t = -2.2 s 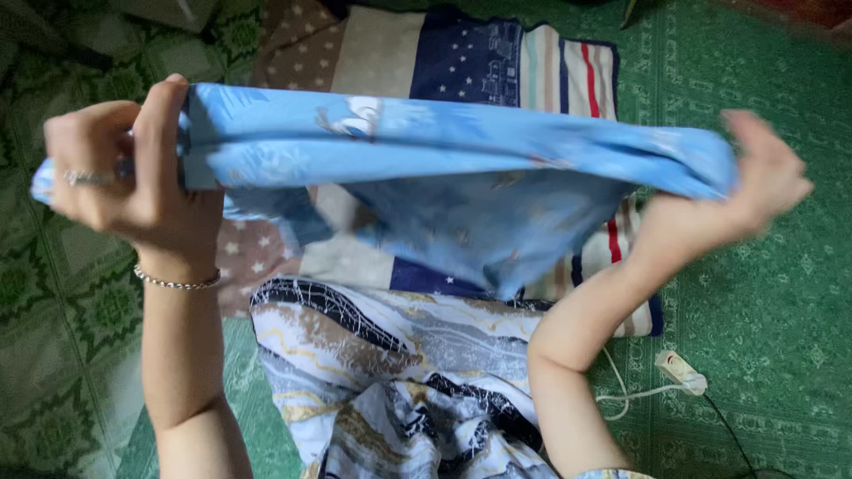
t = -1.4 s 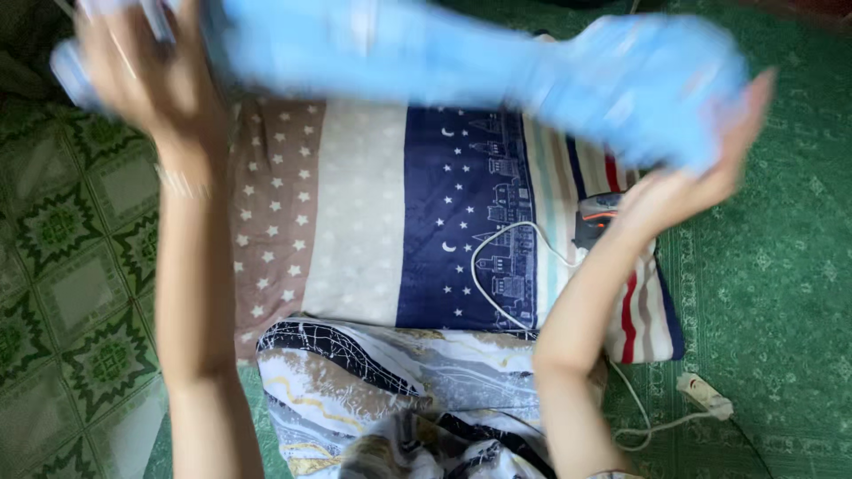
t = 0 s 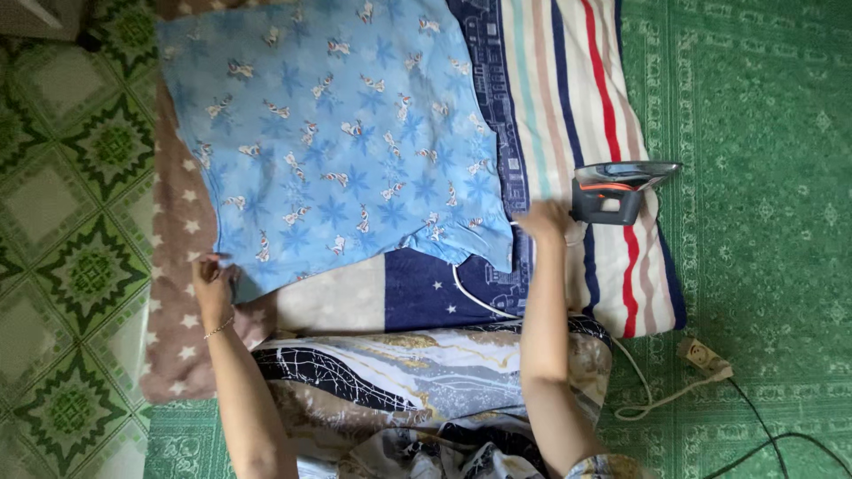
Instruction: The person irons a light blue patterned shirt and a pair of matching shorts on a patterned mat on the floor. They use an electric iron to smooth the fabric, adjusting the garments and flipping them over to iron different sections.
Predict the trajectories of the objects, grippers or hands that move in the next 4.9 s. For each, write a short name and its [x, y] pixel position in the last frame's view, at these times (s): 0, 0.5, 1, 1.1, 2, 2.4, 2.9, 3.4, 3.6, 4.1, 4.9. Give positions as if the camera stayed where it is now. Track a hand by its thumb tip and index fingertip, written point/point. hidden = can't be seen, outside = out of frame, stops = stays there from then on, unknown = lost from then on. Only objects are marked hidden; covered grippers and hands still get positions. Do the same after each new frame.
light blue patterned shirt: [339, 140] [343, 137] [338, 140] [336, 139] [340, 153] [336, 162] [347, 166] [351, 163] [344, 167] [340, 163] [335, 165]
left hand: [232, 265]/[224, 258] [232, 252]/[215, 246] [212, 185]/[201, 184] [202, 185]/[180, 184] [230, 266]/[223, 258] [438, 283]/[447, 270] [425, 307]/[434, 300] [276, 268]/[264, 257] [239, 280]/[221, 283] [235, 249]/[217, 249] [209, 257]/[202, 259]
right hand: [513, 216]/[533, 207] [490, 138]/[502, 146] [486, 184]/[485, 180] [488, 184]/[486, 184] [526, 228]/[499, 245] [513, 220]/[489, 245] [503, 233]/[502, 227] [500, 278]/[513, 255] [510, 264]/[528, 241] [316, 252]/[318, 220] [338, 253]/[343, 221]

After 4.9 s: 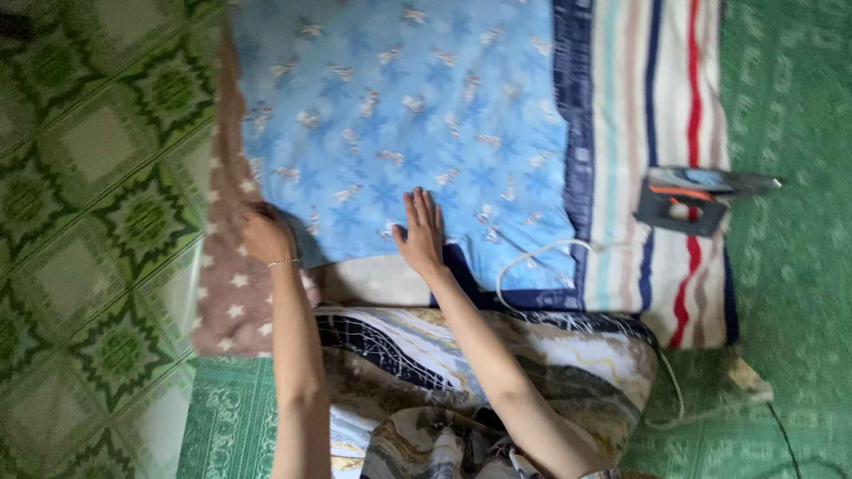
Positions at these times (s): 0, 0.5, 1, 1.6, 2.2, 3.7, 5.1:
light blue patterned shirt: [406, 126] [403, 107] [403, 107] [403, 107] [403, 107] [391, 109] [396, 107]
gray and orange electric iron: [692, 198] [692, 198] [706, 188] [445, 168] [538, 149] [297, 160] [281, 189]
left hand: [265, 207]/[258, 208] [497, 219]/[502, 199] [456, 208]/[458, 190] [351, 189]/[313, 170] [390, 158]/[375, 127] [261, 191]/[258, 194] [259, 202]/[259, 199]
right hand: [400, 225]/[410, 192] [626, 236]/[647, 243] [683, 199]/[694, 200] [444, 166]/[444, 151] [542, 138]/[548, 130] [280, 150]/[299, 133] [263, 179]/[282, 163]

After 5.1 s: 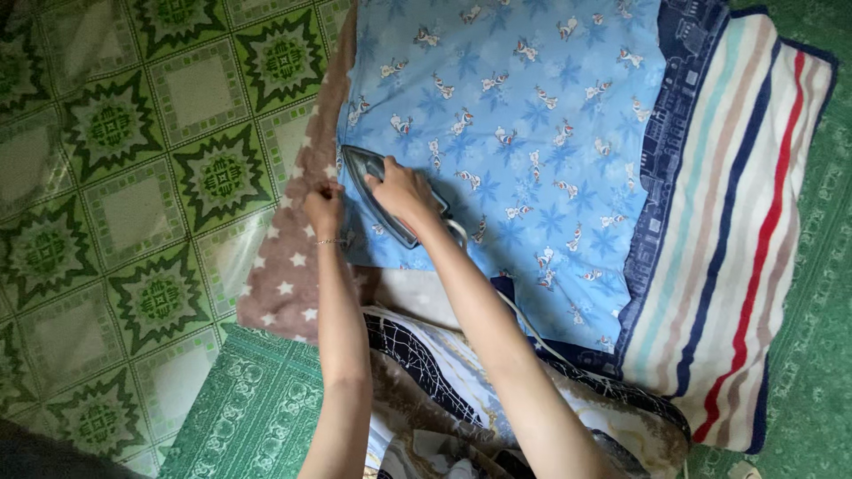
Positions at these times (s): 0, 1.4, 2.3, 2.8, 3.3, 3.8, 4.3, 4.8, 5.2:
light blue patterned shirt: [503, 137] [506, 145] [506, 151] [511, 150] [515, 154] [508, 163] [508, 170] [508, 160] [508, 160]
gray and orange electric iron: [393, 194] [393, 198] [394, 217] [398, 240] [383, 203] [396, 237] [494, 242] [430, 251] [404, 238]
left hand: [335, 190]/[336, 186] [345, 220]/[336, 218] [347, 242]/[339, 250] [341, 252]/[326, 253] [341, 256]/[323, 261] [339, 251]/[335, 249] [340, 257]/[339, 239] [295, 258]/[261, 251] [336, 252]/[321, 234]
right hand: [369, 177]/[387, 164] [369, 182]/[391, 170] [370, 202]/[392, 188] [372, 239]/[389, 212] [356, 194]/[378, 183] [372, 231]/[393, 205] [470, 223]/[497, 220] [393, 263]/[416, 244] [373, 246]/[383, 229]

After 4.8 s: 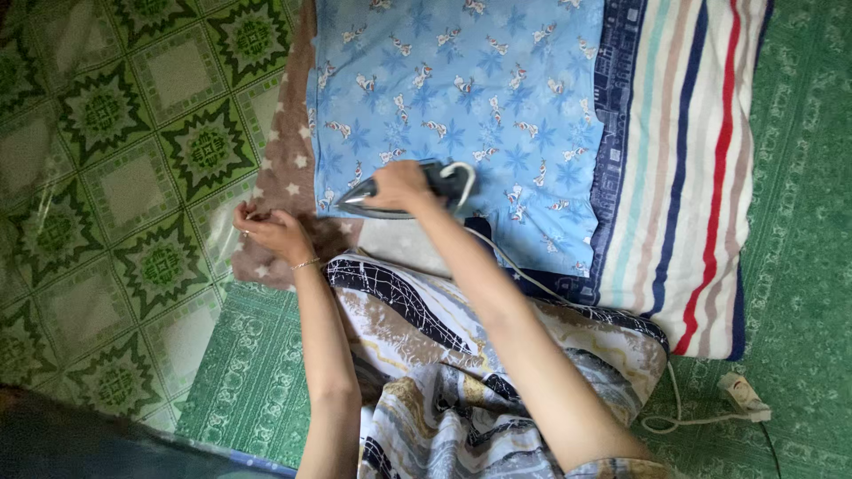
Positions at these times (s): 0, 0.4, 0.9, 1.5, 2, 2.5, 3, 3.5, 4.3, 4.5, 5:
light blue patterned shirt: [457, 90] [457, 90] [457, 90] [471, 56] [466, 66] [459, 72] stops
gray and orange electric iron: [399, 192] [378, 185] [536, 151] [451, 96] [438, 105] [580, 145] [488, 156] [544, 150] [612, 148] [589, 176] [626, 128]
left hand: [275, 212]/[243, 206] [309, 193]/[290, 173] [363, 154]/[335, 131] [319, 148]/[308, 148] [311, 140]/[308, 149] [309, 139]/[304, 142] [285, 163]/[278, 151] [383, 157]/[388, 149] [446, 189]/[448, 171] stops
right hand: [366, 205]/[387, 188] [347, 195]/[356, 180] [512, 133]/[534, 131] [414, 94]/[437, 88] [398, 106]/[419, 96] [557, 130]/[577, 130] [433, 178]/[444, 162] [486, 166]/[496, 141] [574, 138]/[593, 128] [548, 182]/[564, 162] [591, 117]/[612, 105]

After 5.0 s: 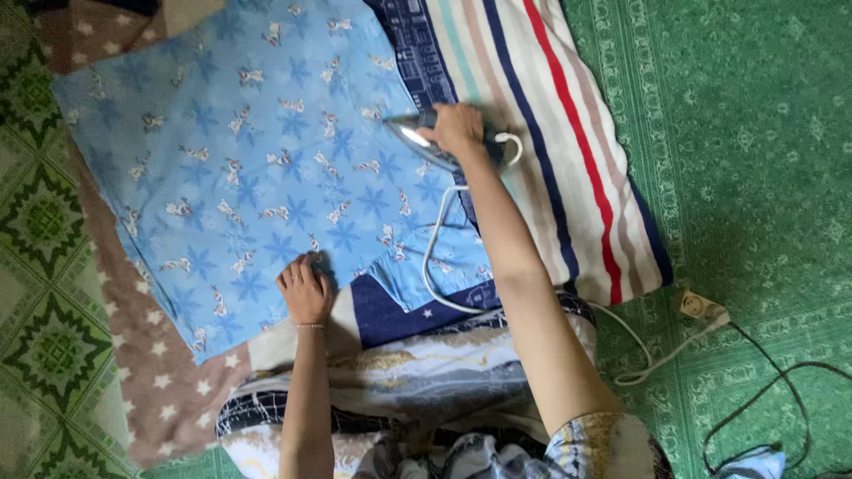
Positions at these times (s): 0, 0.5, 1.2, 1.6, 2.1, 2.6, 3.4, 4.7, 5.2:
light blue patterned shirt: [260, 166] [260, 166] [260, 166] [270, 190] [263, 179] [261, 173] [252, 161] stops
gray and orange electric iron: [442, 141] [549, 130] [564, 150] [565, 151] [565, 151] [565, 151] [565, 151] [565, 151] [561, 163]
left hand: [320, 272]/[312, 257] [319, 272]/[312, 256] [340, 288]/[332, 279] [400, 298]/[386, 300] [369, 287]/[356, 282] [434, 170]/[445, 162] [429, 145]/[429, 139] [399, 271]/[388, 262] [388, 276]/[370, 268]
right hand: [418, 135]/[434, 113] [560, 134]/[569, 111] [554, 166]/[578, 154] [437, 243]/[433, 223] [471, 238]/[478, 239] [453, 247]/[459, 249] [455, 254]/[463, 248] [450, 229]/[467, 201] [562, 159]/[574, 156]

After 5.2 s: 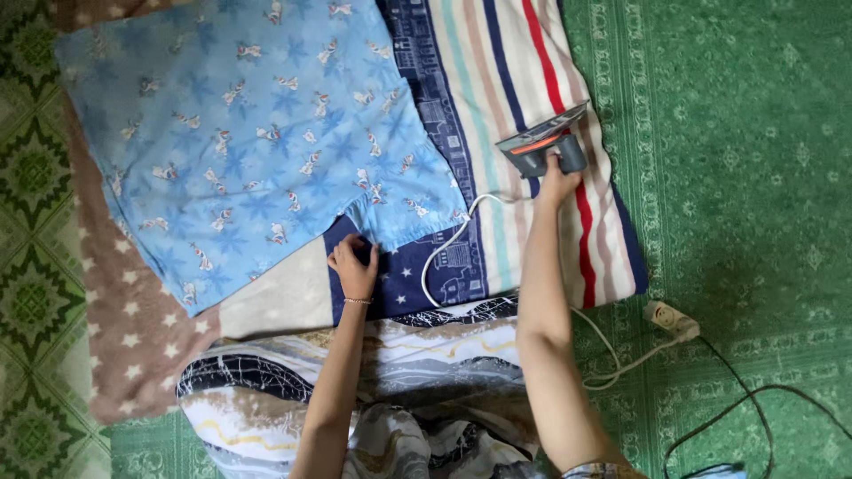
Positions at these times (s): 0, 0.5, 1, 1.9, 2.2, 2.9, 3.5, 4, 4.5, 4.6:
light blue patterned shirt: [256, 140] [258, 154] [255, 157] [248, 162] stops
gray and orange electric iron: [546, 144] [421, 193] [451, 190] [429, 194] [424, 198] [414, 218] [411, 211] [420, 201] [411, 208] [400, 215]
left hand: [374, 246]/[357, 236] [348, 229]/[337, 239] [346, 227]/[340, 233] [336, 228]/[333, 231] [330, 232]/[331, 233] [323, 261]/[328, 261] [317, 260]/[321, 260] [307, 260]/[310, 260] [315, 260]/[318, 260] [310, 266]/[313, 266]
right hand: [552, 147]/[564, 146] [420, 189]/[415, 177] [457, 175]/[453, 165] [429, 181]/[424, 176] [425, 195]/[420, 189] [419, 210]/[406, 203] [416, 212]/[408, 199] [426, 195]/[417, 193] [413, 207]/[404, 203] [399, 217]/[386, 209]

